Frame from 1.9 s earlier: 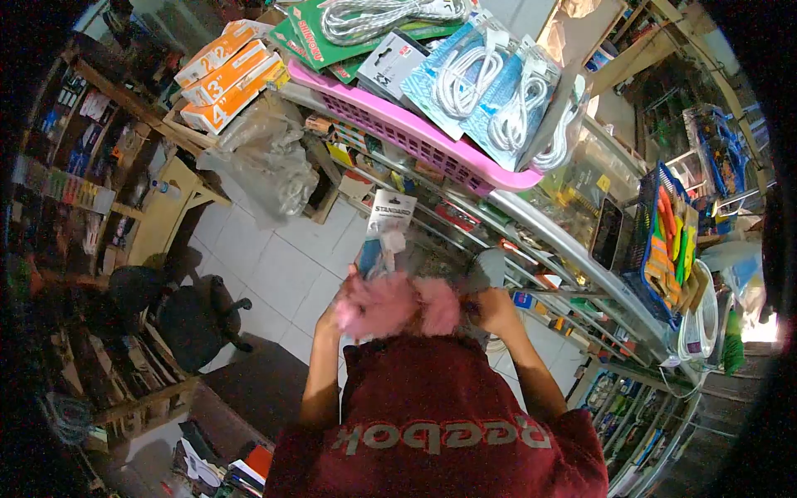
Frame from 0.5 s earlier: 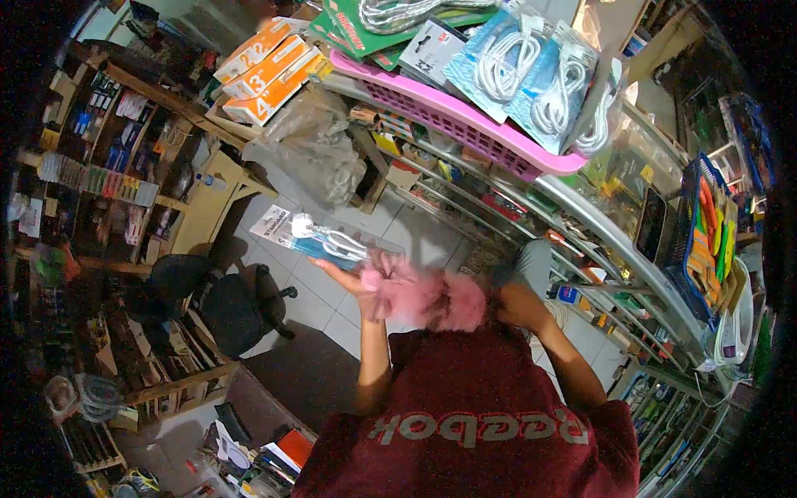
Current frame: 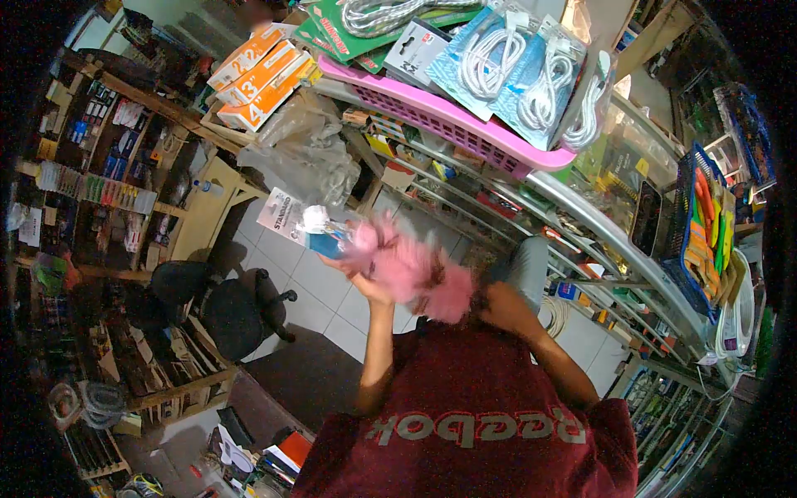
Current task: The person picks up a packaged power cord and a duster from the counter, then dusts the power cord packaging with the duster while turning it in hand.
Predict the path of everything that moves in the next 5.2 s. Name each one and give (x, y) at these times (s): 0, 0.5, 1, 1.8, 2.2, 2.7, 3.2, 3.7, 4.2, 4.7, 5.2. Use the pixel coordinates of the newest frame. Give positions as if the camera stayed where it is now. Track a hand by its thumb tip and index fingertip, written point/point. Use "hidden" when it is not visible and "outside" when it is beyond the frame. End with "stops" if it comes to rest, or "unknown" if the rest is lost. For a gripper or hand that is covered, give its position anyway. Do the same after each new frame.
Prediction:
pink feather duster: (408, 269) (408, 284) (407, 273) (425, 254) (425, 229) (447, 201) (429, 248) (403, 254) (393, 283) (370, 297) (390, 311)
blue packaged white power cord: (318, 229) (321, 228) (322, 221) (332, 208) (348, 199) (398, 235) (359, 248) (295, 286) (266, 322) (349, 294) (352, 297)
left hand: (339, 261)/(349, 227) (359, 266)/(383, 238) (341, 262)/(359, 225) (327, 240)/(339, 203) (338, 225)/(363, 196) (367, 234)/(395, 225) (326, 258)/(349, 238) (274, 316)/(279, 278) (258, 348)/(261, 319) (332, 310)/(347, 290) (332, 325)/(343, 297)
right hand: (479, 310)/(480, 300) (476, 313)/(483, 303) (477, 300)/(478, 296) (480, 292)/(479, 284) (468, 281)/(469, 273) (471, 274)/(473, 269) (459, 320)/(461, 314) (434, 329)/(433, 313) (438, 312)/(437, 301) (421, 333)/(421, 325) (449, 284)/(453, 278)

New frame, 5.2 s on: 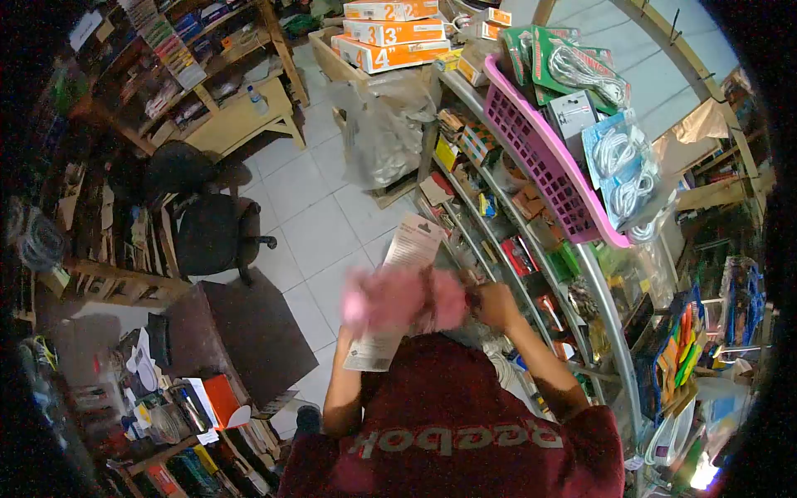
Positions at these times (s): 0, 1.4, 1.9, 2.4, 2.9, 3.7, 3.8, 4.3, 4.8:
pink feather duster: (408, 300) (416, 265) (454, 245) (437, 239) (404, 320) (385, 329) (397, 284) (473, 315) (511, 400)
blue packaged white power cord: (401, 268) (399, 304) (404, 292) (389, 294) (385, 264) (377, 248) (367, 243) (393, 217) (713, 268)
left hand: (371, 284)/(386, 264) (377, 284)/(392, 260) (379, 276)/(403, 259) (367, 274)/(398, 258) (349, 272)/(384, 258) (344, 261)/(370, 227) (339, 265)/(365, 235) (362, 218)/(400, 181) (722, 295)/(744, 230)
right hand: (476, 299)/(480, 296) (455, 309)/(454, 297) (477, 306)/(474, 300) (481, 297)/(483, 288) (472, 312)/(474, 298) (466, 313)/(464, 304) (470, 311)/(467, 302) (503, 357)/(506, 353) (507, 378)/(507, 377)

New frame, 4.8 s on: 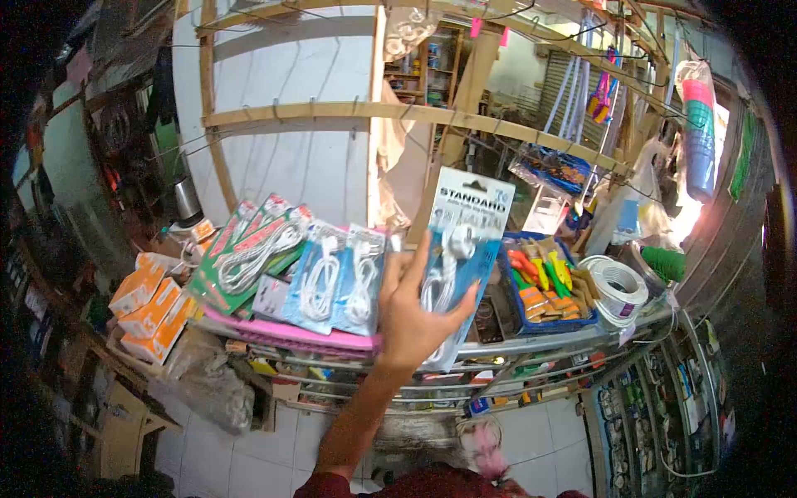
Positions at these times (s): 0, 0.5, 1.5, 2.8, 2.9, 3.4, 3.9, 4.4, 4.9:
pink feather duster: (486, 451) (488, 417) (498, 394) (458, 436) (466, 446) (525, 395) (445, 378) (383, 409) (357, 423)
blue packaged white power cord: (456, 264) (484, 201) (448, 162) (444, 173) stops
blue packaged white power cord: (391, 268) (391, 268) (391, 268) (425, 266) (459, 299) (420, 379) (419, 401) (375, 455) (367, 466)
left hand: (465, 292)/(426, 234) (510, 207)/(479, 167) (471, 176)/(442, 154) (395, 300)/(394, 273) (397, 325)/(415, 301) (415, 419)/(412, 384) (429, 440)/(410, 401) (361, 463)/(383, 452) (346, 474)/(372, 469)
right hand: (462, 447)/(463, 445) (466, 407)/(464, 406) (463, 372)/(459, 369) (449, 419)/(449, 412) (455, 434)/(455, 427) (470, 438)/(468, 431) (464, 422)/(465, 424) (442, 414)/(438, 405) (419, 415)/(420, 408)

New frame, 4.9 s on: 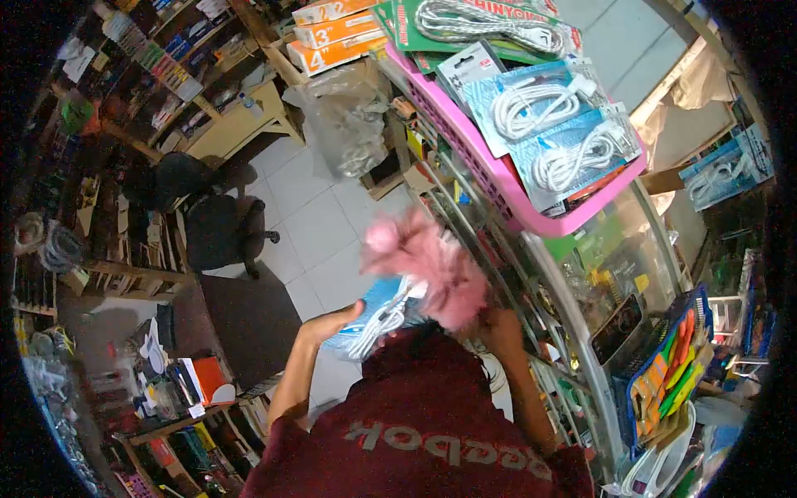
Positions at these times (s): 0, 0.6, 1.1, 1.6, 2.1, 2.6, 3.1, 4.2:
pink feather duster: (431, 266) (465, 261) (431, 289) (412, 318) (463, 265) (431, 268) (397, 278) (386, 285)
blue packaged white power cord: (386, 311) (392, 304) (373, 327) (410, 263) (408, 297) (382, 317) (369, 244) (345, 198)
left hand: (356, 301)/(386, 318) (359, 311)/(392, 326) (352, 313)/(373, 324) (360, 304)/(380, 301) (375, 313)/(421, 323) (357, 315)/(379, 317) (389, 298)/(378, 260) (369, 257)/(366, 241)
right hand: (479, 323)/(488, 318) (474, 320)/(479, 311) (474, 341)/(477, 331) (467, 343)/(472, 333) (458, 336)/(465, 330) (469, 334)/(478, 320) (415, 357)/(416, 349) (405, 357)/(404, 353)

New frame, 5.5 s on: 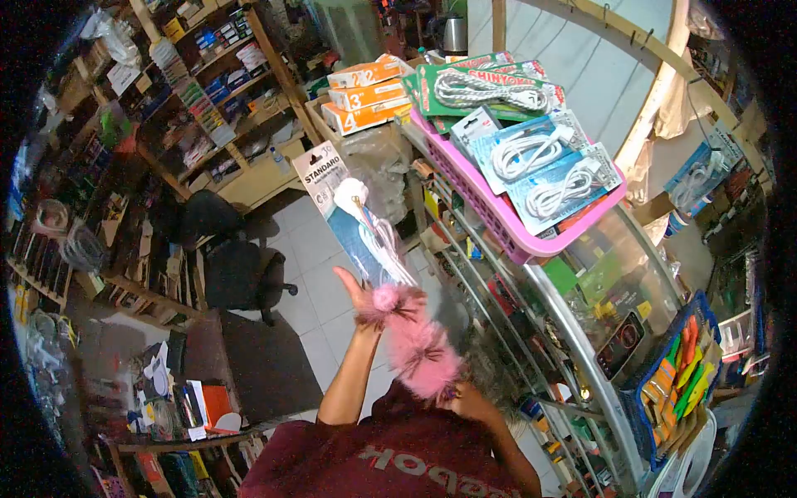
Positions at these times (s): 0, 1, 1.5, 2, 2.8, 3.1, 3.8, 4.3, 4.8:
pink feather duster: (415, 342) (391, 358) (471, 305) (420, 305) (462, 284) (457, 303) (472, 312) (464, 313) (420, 341)
blue packaged white power cord: (361, 224) (376, 266) (354, 258) (356, 260) (414, 317) (404, 337) (421, 332) (406, 330) (440, 292)
left hand: (335, 270)/(381, 238) (343, 275)/(394, 262) (325, 275)/(364, 250) (341, 284)/(361, 265) (386, 321)/(403, 322) (386, 329)/(397, 331) (405, 323)/(416, 326) (399, 315)/(409, 319) (394, 312)/(405, 305)
right hand: (437, 399)/(435, 390) (470, 366)/(476, 359) (498, 365)/(505, 364) (441, 376)/(446, 366) (464, 365)/(468, 358) (478, 373)/(485, 365) (490, 376)/(497, 368) (488, 379)/(495, 372) (476, 375)/(481, 372)

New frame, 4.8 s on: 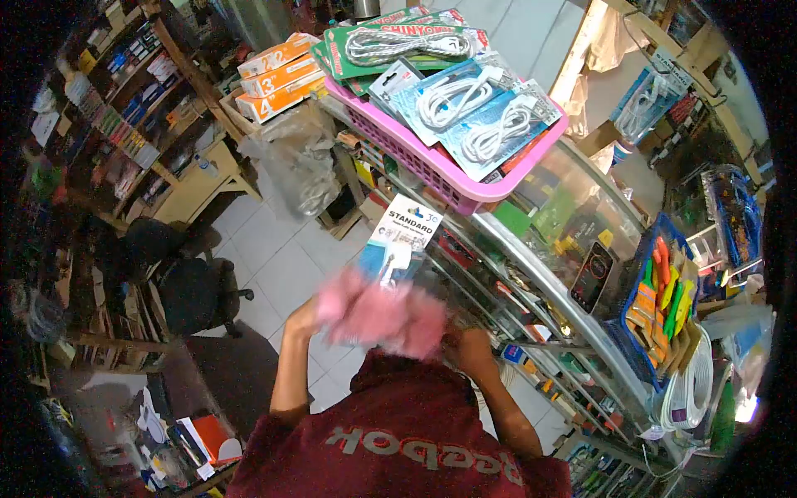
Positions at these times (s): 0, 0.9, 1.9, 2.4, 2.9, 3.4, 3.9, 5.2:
pink feather duster: (384, 316) (357, 271) (239, 301) (278, 239) (319, 237) (324, 260) (376, 290) (396, 343)
blue packaged white power cord: (391, 261) hidden (146, 267) (172, 153) (212, 131) (259, 147) (358, 209) (387, 286)
left hand: (347, 294)/(358, 283) (347, 289)/(320, 262) (181, 297)/(164, 283) (168, 182)/(181, 168) (191, 159)/(219, 140) (231, 192)/(270, 172) (336, 257)/(360, 249) (347, 293)/(363, 296)
right hand: (450, 338)/(455, 333) (392, 358)/(386, 353) (291, 349)/(292, 343) (294, 286)/(296, 282) (314, 287)/(310, 283) (336, 302)/(337, 285) (421, 330)/(423, 327) (471, 343)/(473, 338)

